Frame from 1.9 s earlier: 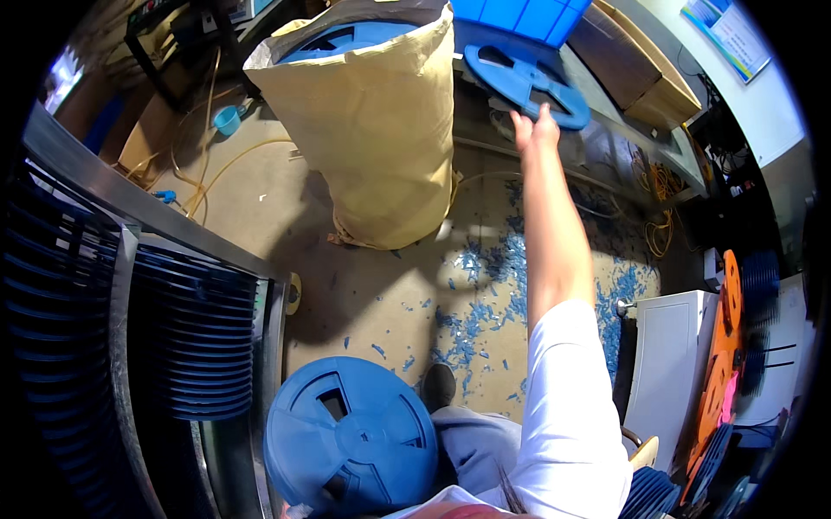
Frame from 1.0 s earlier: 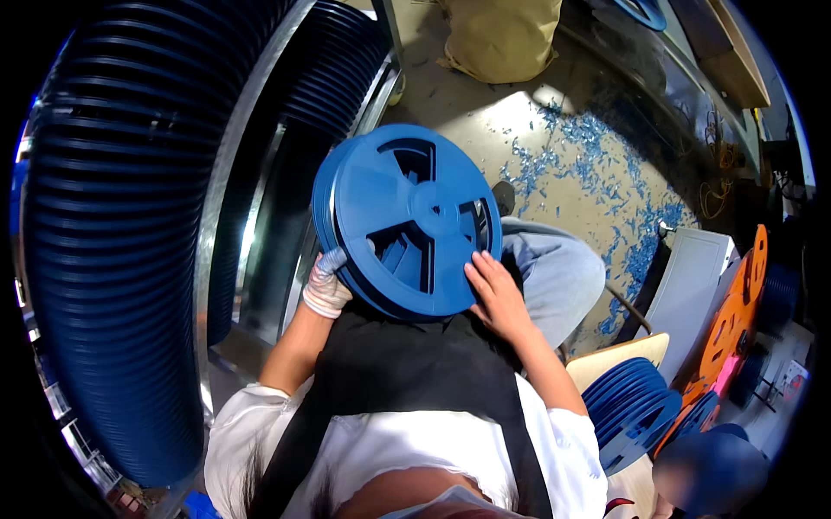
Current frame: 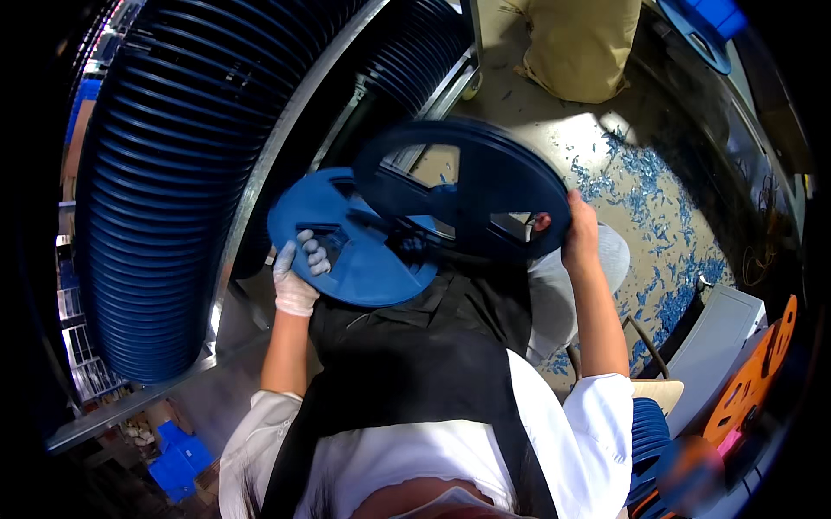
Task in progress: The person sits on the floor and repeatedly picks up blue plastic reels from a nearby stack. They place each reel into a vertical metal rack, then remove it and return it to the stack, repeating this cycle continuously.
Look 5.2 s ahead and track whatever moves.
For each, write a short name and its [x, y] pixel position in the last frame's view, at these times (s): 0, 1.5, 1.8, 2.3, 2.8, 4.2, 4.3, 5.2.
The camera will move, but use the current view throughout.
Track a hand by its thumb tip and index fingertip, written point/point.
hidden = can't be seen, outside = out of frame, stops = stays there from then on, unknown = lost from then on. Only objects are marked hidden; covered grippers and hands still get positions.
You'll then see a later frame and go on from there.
blue plastic reel: [461, 192] [380, 92] [378, 96] [376, 102] [376, 102] hidden hidden hidden
blue plastic reel: [357, 235] [349, 244] [351, 244] [353, 239] [385, 222] [498, 167] [504, 155] [502, 144]
left hand: [289, 242]/[308, 231] [292, 294]/[305, 278] [293, 294]/[307, 280] [297, 288]/[310, 272] [296, 252]/[325, 235] stops
right hand: [575, 187]/[547, 201] [375, 88]/[379, 81] [379, 97]/[388, 83] [422, 200]/[427, 182] [455, 291]/[452, 257] [617, 231]/[577, 224] [575, 261]/[544, 231] [475, 256]/[478, 233]

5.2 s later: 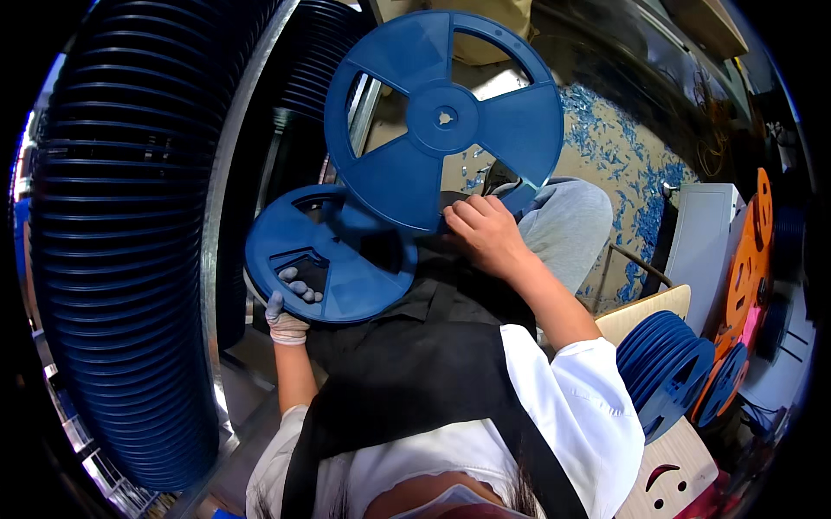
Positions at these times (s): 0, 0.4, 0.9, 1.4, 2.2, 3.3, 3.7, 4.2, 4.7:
blue plastic reel: [444, 121] [389, 177] [301, 135] [301, 116] [310, 126] hidden hidden hidden hidden
blue plastic reel: [334, 249] [325, 250] [327, 246] [325, 246] [323, 243] [341, 236] [347, 246] [420, 138] [401, 130]
blue plastic reel: hidden hidden hidden hidden hidden [337, 240] [338, 245] [327, 254] [325, 255]
left hand: [275, 294]/[291, 269] [277, 299]/[294, 274] [278, 307]/[296, 281] [279, 312]/[297, 287] [278, 301]/[296, 276] [294, 293]/[295, 271] [281, 292]/[293, 270] [269, 297]/[285, 275] [268, 299]/[281, 276]
right hand: [453, 238]/[450, 214] [450, 256]/[444, 227] [333, 150]/[330, 151] [299, 123]/[297, 115] [333, 134]/[338, 123] [449, 257]/[437, 202] [456, 291]/[437, 265] [534, 157]/[513, 169] [507, 148]/[493, 158]

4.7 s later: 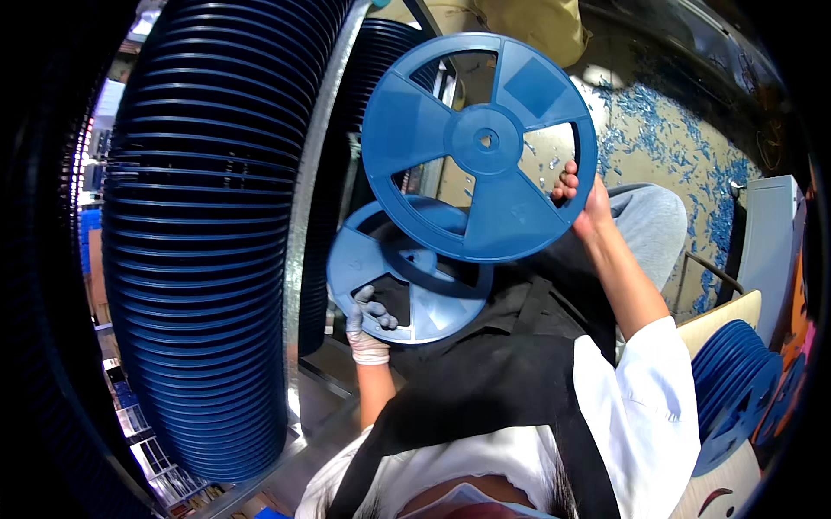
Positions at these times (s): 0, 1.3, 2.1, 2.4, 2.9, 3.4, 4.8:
blue plastic reel: [482, 144] [369, 143] [374, 151] [374, 151] hidden hidden hidden
blue plastic reel: [412, 267] [402, 284] [405, 276] [422, 252] [477, 191] [491, 175] [449, 214]
left hand: [353, 309]/[367, 287] [348, 331]/[363, 315] [351, 327]/[363, 304] [360, 303]/[375, 279] [338, 257]/[379, 234] [345, 286]/[373, 266] [432, 248]/[483, 231]
right hand: [583, 157]/[571, 168] [361, 145]/[368, 144] [495, 277]/[466, 259] [522, 266]/[504, 254] [603, 173]/[578, 195] [589, 184]/[578, 196] [657, 202]/[665, 186]

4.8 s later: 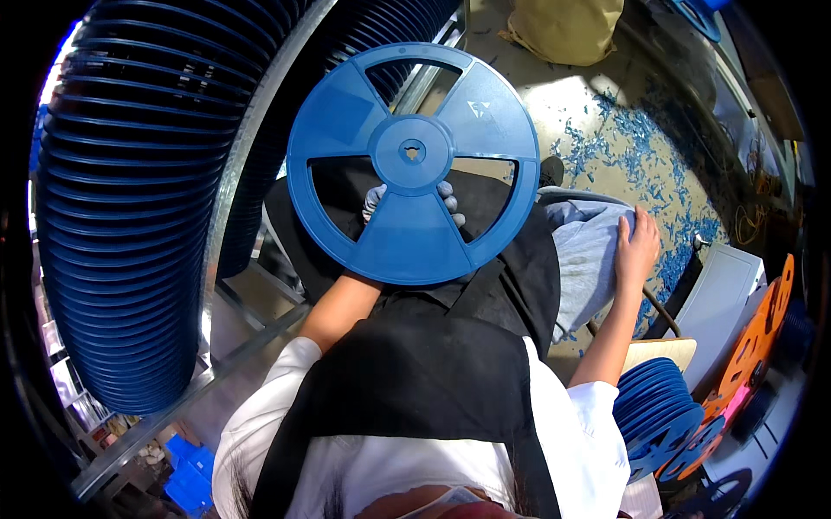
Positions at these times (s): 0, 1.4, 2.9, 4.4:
blue plastic reel: [413, 157] [334, 99] hidden hidden
left hand: [384, 189]/[444, 186] [322, 78]/[333, 71] [490, 102]/[495, 111] [468, 122]/[479, 130]
right hand: [626, 221]/[639, 210] [619, 221]/[632, 211] [605, 426]/[631, 444] [658, 389]/[668, 412]

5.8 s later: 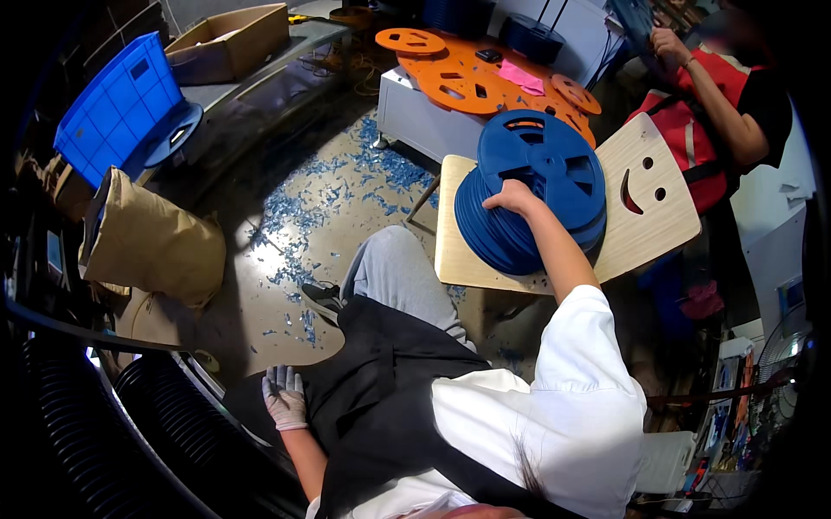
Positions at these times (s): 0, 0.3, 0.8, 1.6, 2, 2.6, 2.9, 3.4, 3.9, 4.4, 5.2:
blue plastic reel: [544, 167] [545, 166] [558, 169] [312, 253] [312, 314] [277, 366] [274, 374] [273, 386] [272, 410] [276, 420] [259, 282]
stack of blue plastic reels: [536, 182] [537, 180] [547, 181] [287, 269] [297, 328] [273, 384] [273, 391] [273, 400] [277, 418] [283, 424] [281, 458]
left hand: [262, 378]/[270, 364] [263, 377]/[271, 364] [262, 372]/[270, 360] [266, 362]/[273, 323] [251, 399]/[271, 372] [270, 445]/[275, 425] [258, 464]/[275, 444] [253, 469]/[277, 450] [248, 489]/[268, 475] [231, 488]/[253, 475] outside/[271, 504]
right hand: [485, 207]/[501, 194] [490, 215]/[505, 202] [515, 203]/[526, 198] [277, 310]/[284, 301] [280, 410]/[300, 387] [346, 398]/[324, 368] [303, 358]/[281, 319] [282, 368]/[257, 353] [322, 388]/[290, 374] [371, 376]/[348, 381] [342, 240]/[337, 248]

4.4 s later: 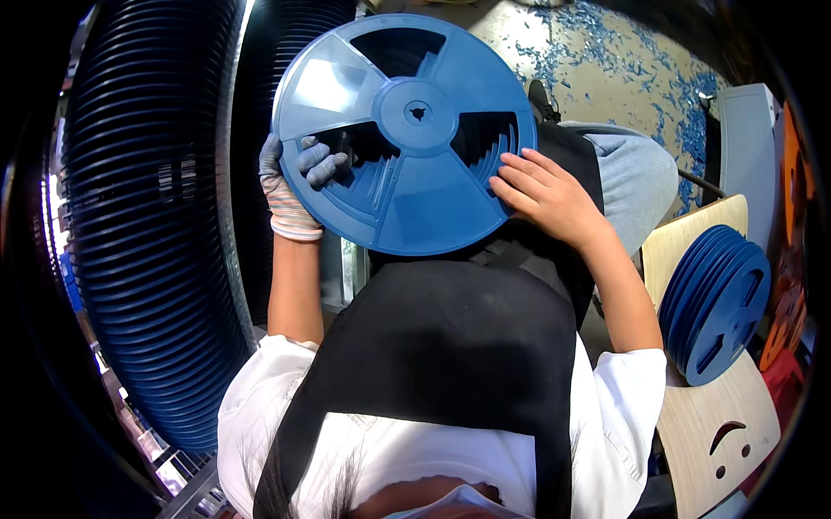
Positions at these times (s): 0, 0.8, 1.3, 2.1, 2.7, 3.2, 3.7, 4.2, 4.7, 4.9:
blue plastic reel: [413, 125] [572, 10] outside [274, 78] [286, 85] [281, 90] hidden hidden hidden hidden
blue plastic reel: hidden [366, 157] [347, 181] [327, 178] [328, 168] [350, 176] [399, 146] [411, 123] [482, 38] [468, 36]
stack of blue plastic reels: [404, 136] [352, 163] [336, 192] [312, 192] [311, 182] [318, 183] [334, 182] [327, 185] [338, 183] [337, 188]
left hand: [269, 137]/[306, 146] [245, 186]/[284, 187] [243, 223]/[281, 218] [279, 227]/[301, 218] [288, 234]/[307, 221] [269, 224]/[302, 211] [282, 207]/[303, 199] [281, 200]/[302, 192] [275, 216]/[295, 213] [272, 222]/[291, 217]
right hand: [516, 204]/[498, 181] [640, 101]/[631, 98] [574, 44]/[562, 44] [330, 83]/[340, 87] [304, 98]/[304, 83] [460, 203]/[436, 178] [521, 208]/[511, 185] [530, 164]/[520, 136] [602, 64]/[585, 71] [582, 56]/[571, 61]

